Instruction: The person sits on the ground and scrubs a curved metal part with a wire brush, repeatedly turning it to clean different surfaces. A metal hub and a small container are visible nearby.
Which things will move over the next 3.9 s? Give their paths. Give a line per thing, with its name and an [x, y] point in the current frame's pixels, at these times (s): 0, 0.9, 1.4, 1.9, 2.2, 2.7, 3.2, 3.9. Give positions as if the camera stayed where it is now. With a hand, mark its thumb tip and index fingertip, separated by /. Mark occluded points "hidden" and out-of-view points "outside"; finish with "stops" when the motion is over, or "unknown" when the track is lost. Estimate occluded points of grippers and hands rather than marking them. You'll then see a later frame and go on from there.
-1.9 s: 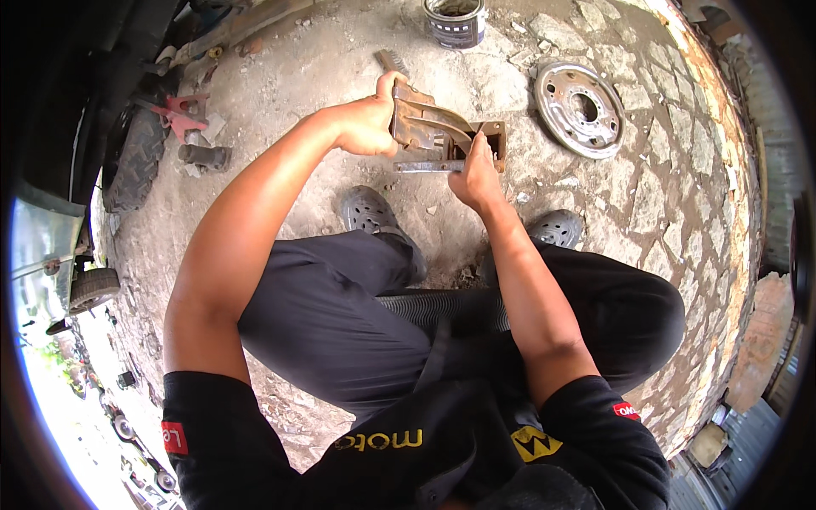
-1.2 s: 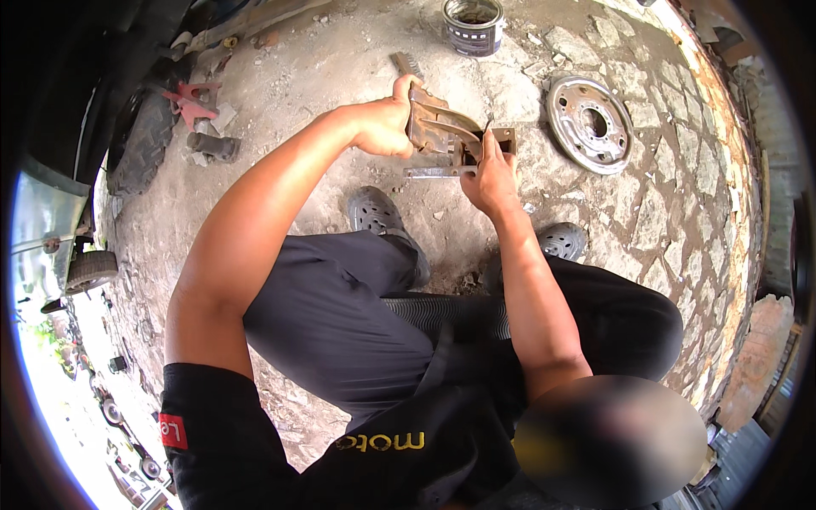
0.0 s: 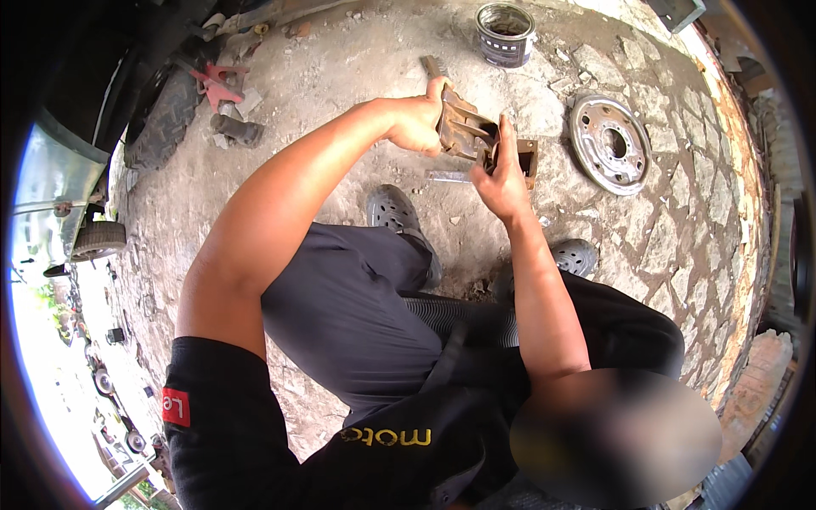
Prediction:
rusty metal pedal assembly: [472, 135] [468, 141] [526, 164] [527, 193] [577, 198] [549, 197] [548, 174] [525, 159]
piece of reddish sandpaper: hidden hidden [570, 147] [575, 190] hidden hidden hidden [553, 185]
left hand: [431, 150]/[440, 81] [413, 146]/[427, 78] [501, 160]/[518, 97] [555, 185]/[577, 119] [551, 204]/[606, 157] [546, 187]/[587, 135] [534, 167]/[576, 115] [515, 154]/[563, 97]
right hand: [479, 166]/[512, 122] [474, 172]/[511, 129] [566, 166]/[567, 150] [544, 227]/[553, 191] [538, 238]/[551, 207] [546, 230]/[568, 193] [544, 236]/[561, 198] [549, 228]/[539, 188]

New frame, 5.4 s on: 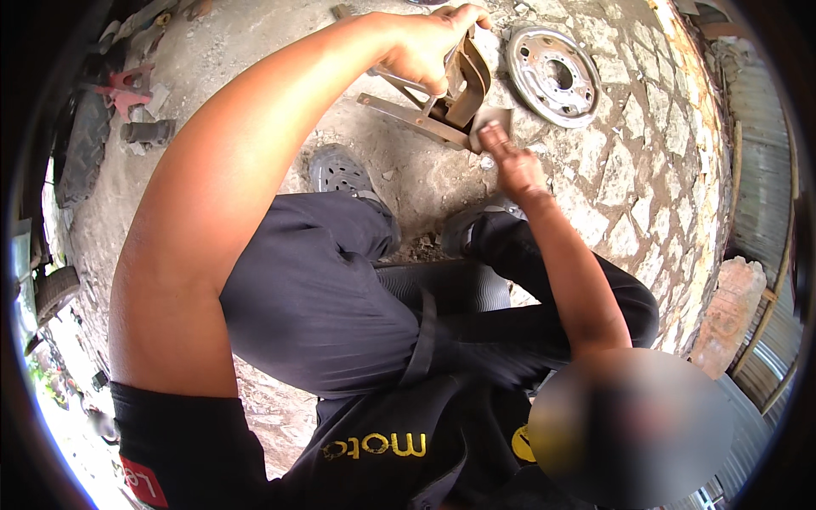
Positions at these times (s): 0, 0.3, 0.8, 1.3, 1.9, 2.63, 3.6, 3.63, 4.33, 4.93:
rusty metal pedal assembly: [456, 99] [456, 95] [418, 81] [371, 69] [369, 82] [358, 78] [381, 83] [382, 83] [390, 80] [381, 87]
piece of reddish sandpaper: [490, 121] [519, 92] [442, 82] [384, 65] [390, 79] [371, 80] [406, 60] [407, 60] [421, 63] [419, 69]
left hand: [441, 97]/[484, 20] [421, 79]/[459, 7] [379, 98]/[382, 19] [353, 99]/[354, 8] [330, 114]/[321, 31] [338, 109]/[307, 36] [360, 99]/[322, 40] [358, 100]/[321, 41] [353, 93]/[337, 23] [347, 103]/[342, 26]
right hand: [508, 162]/[491, 126] [508, 109]/[515, 83] [420, 108]/[446, 71] [384, 103]/[420, 48] [380, 124]/[410, 61] [362, 119]/[395, 53] [395, 114]/[422, 62] [392, 111]/[418, 57] [403, 98]/[427, 51] [387, 105]/[410, 47]

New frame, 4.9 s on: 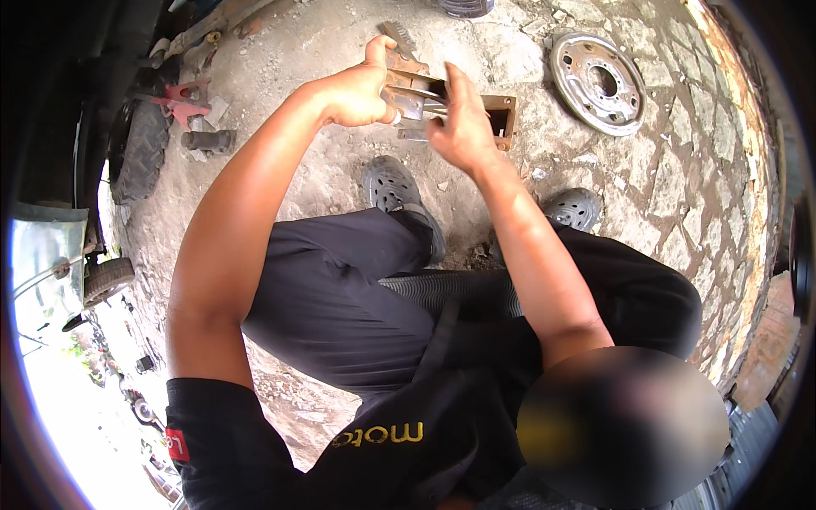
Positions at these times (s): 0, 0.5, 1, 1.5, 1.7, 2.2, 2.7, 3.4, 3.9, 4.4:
rusty metal pedal assembly: [428, 102] [438, 95] [433, 87] [447, 87] [426, 86] [443, 90] [434, 81] [421, 83] [448, 85] [425, 82]
piece of reddish sandpaper: [464, 84] [462, 89] [445, 80] [469, 82] [437, 75] [475, 78] [461, 80] [428, 73] [476, 75] [436, 67]
left hand: [397, 118]/[388, 46] [409, 113]/[397, 42] [422, 115]/[399, 42] stops
right hand: [437, 119]/[454, 63] [455, 122]/[471, 69] [454, 110]/[455, 50] [467, 111]/[467, 54] [448, 109]/[447, 49] [475, 105]/[485, 59] [447, 87]/[460, 56] [437, 77]/[443, 50] [477, 69]/[477, 65] [448, 71]/[457, 47]

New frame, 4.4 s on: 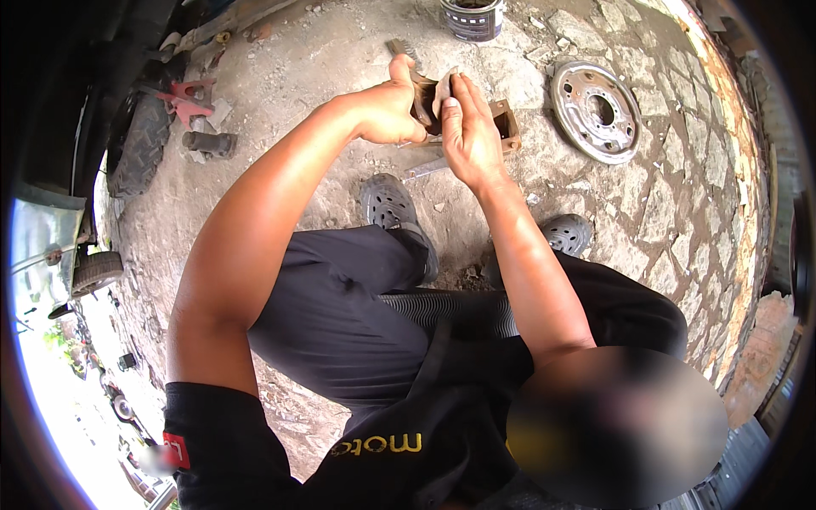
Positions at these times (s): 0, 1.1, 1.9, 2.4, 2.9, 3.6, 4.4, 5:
rusty metal pedal assembly: [430, 107] [433, 113] [447, 124] [461, 123] [457, 126] [425, 146] [441, 144] [434, 139]
piece of reddish sandpaper: [441, 93] [454, 100] [474, 130] [482, 119] [463, 133] [441, 150] stops
left hand: [419, 137]/[398, 65] [414, 139]/[390, 64] [411, 133]/[430, 67] [439, 139]/[453, 66] [421, 126]/[440, 61] [388, 147]/[404, 131] [401, 139]/[414, 122] [398, 141]/[411, 124]
right hand: [453, 98]/[462, 74] [464, 99]/[471, 89] [487, 117]/[477, 124] [489, 126]/[483, 119] [450, 182]/[481, 137] [402, 204]/[441, 153] [418, 206]/[457, 158] [415, 203]/[450, 151]

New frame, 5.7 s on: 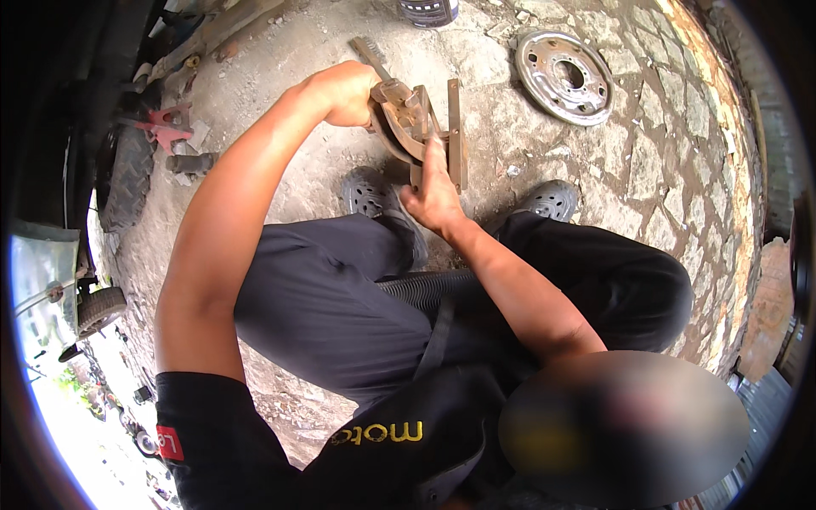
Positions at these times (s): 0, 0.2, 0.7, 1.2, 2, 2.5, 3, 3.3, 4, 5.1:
rusty metal pedal assembly: [411, 124] [408, 115] [423, 114] [415, 105] [421, 102] [418, 100] [425, 108] [448, 105] [441, 99] [443, 120]
piece of reddish sandpaper: hidden hidden hidden hidden hidden hidden [457, 110] [484, 105] [478, 98] [509, 139]
left hand: [371, 122]/[377, 108] [368, 120]/[373, 106] [377, 116]/[379, 103] [369, 116]/[377, 106] [384, 111]/[389, 83] [388, 112]/[381, 71] [374, 124]/[426, 52] [406, 115]/[428, 71] [415, 105]/[414, 65] [413, 75]/[400, 68]
right hand: [403, 185]/[438, 135] [400, 175]/[428, 122] [421, 168]/[446, 126] [404, 161]/[430, 110] [431, 158]/[453, 118] [426, 140]/[440, 106] [453, 125]/[458, 98] [495, 122]/[490, 85] [484, 107]/[487, 88] [522, 132]/[525, 123]

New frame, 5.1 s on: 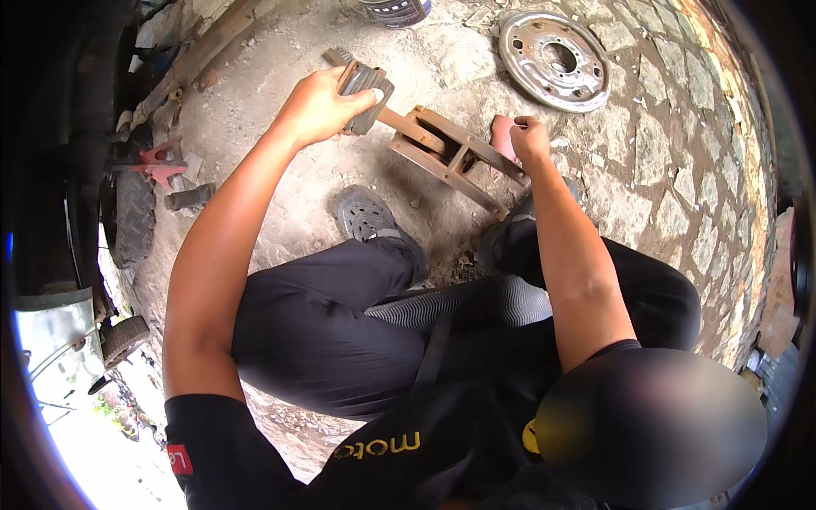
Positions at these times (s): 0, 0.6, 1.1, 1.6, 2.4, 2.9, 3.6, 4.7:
rusty metal pedal assembly: [421, 138] [415, 130] [448, 133] [429, 153] [429, 137] [442, 131] [448, 132] [440, 132]
piece of reddish sandpaper: [504, 136] [505, 160] [396, 112] [385, 124] [393, 110] [398, 106] [395, 118] [399, 107]
left hand: [381, 95]/[369, 87] [364, 96]/[355, 90] [369, 102]/[364, 86] [351, 140]/[351, 126] [371, 95]/[360, 103] [373, 87]/[362, 99] [377, 100]/[365, 108] [376, 94]/[363, 103]
right hand: [516, 128]/[519, 118] [509, 149]/[515, 141] [400, 134]/[395, 103] [391, 173]/[391, 121] [372, 170]/[391, 113] [383, 163]/[396, 106] [392, 158]/[394, 112] [384, 168]/[401, 112]

